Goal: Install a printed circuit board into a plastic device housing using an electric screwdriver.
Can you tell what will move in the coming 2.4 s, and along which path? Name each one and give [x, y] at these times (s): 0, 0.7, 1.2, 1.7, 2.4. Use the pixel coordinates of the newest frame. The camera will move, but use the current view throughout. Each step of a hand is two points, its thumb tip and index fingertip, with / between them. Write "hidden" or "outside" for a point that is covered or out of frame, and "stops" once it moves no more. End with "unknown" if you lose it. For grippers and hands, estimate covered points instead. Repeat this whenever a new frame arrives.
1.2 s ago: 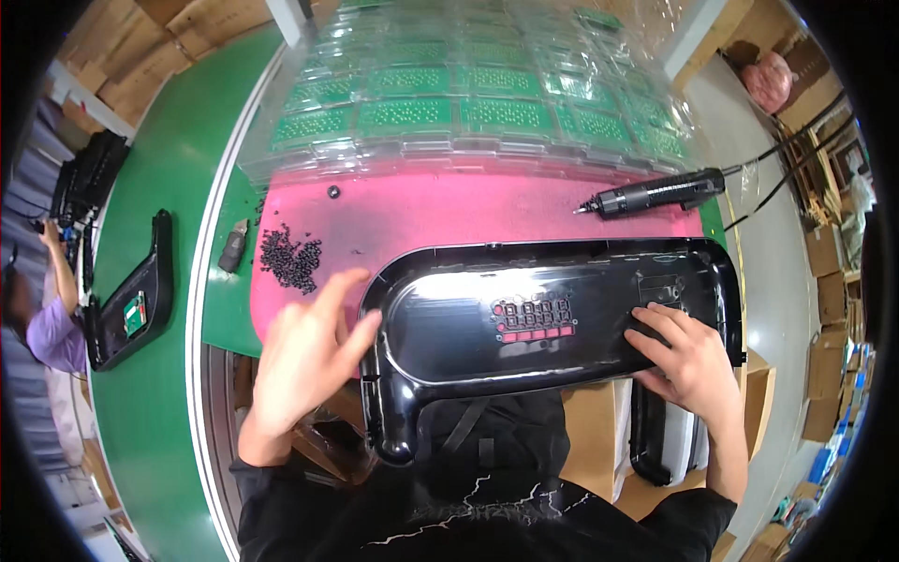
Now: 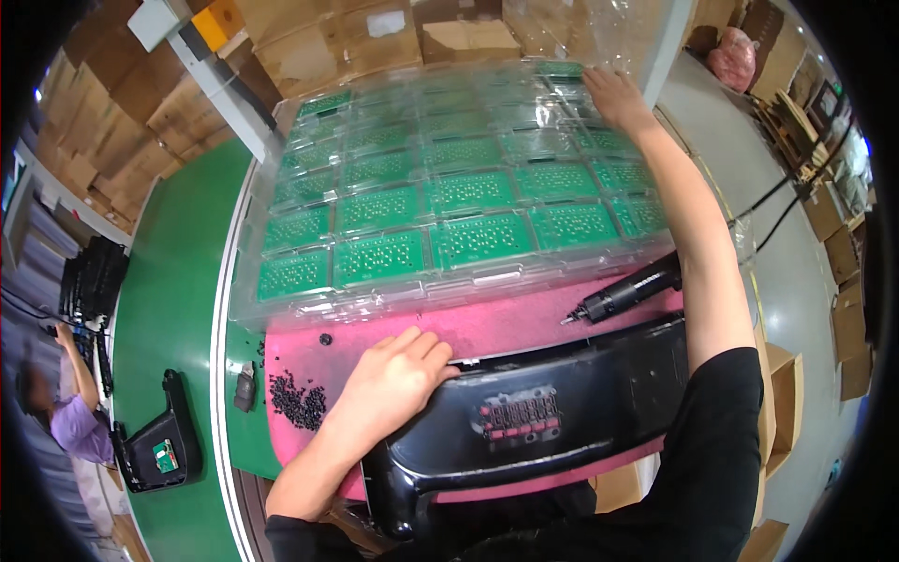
green printed circuit board: [559, 67] [559, 67] [558, 73] [557, 130] [498, 446]
left hand: [452, 373]/[436, 364] [454, 371]/[437, 361] [448, 373]/[432, 364] [445, 358]/[405, 282] [472, 426]/[492, 360]
right hand: [605, 101]/[587, 74] [584, 85]/[601, 79] [567, 86]/[574, 70] [586, 130]/[569, 94] [587, 382]/[586, 371]

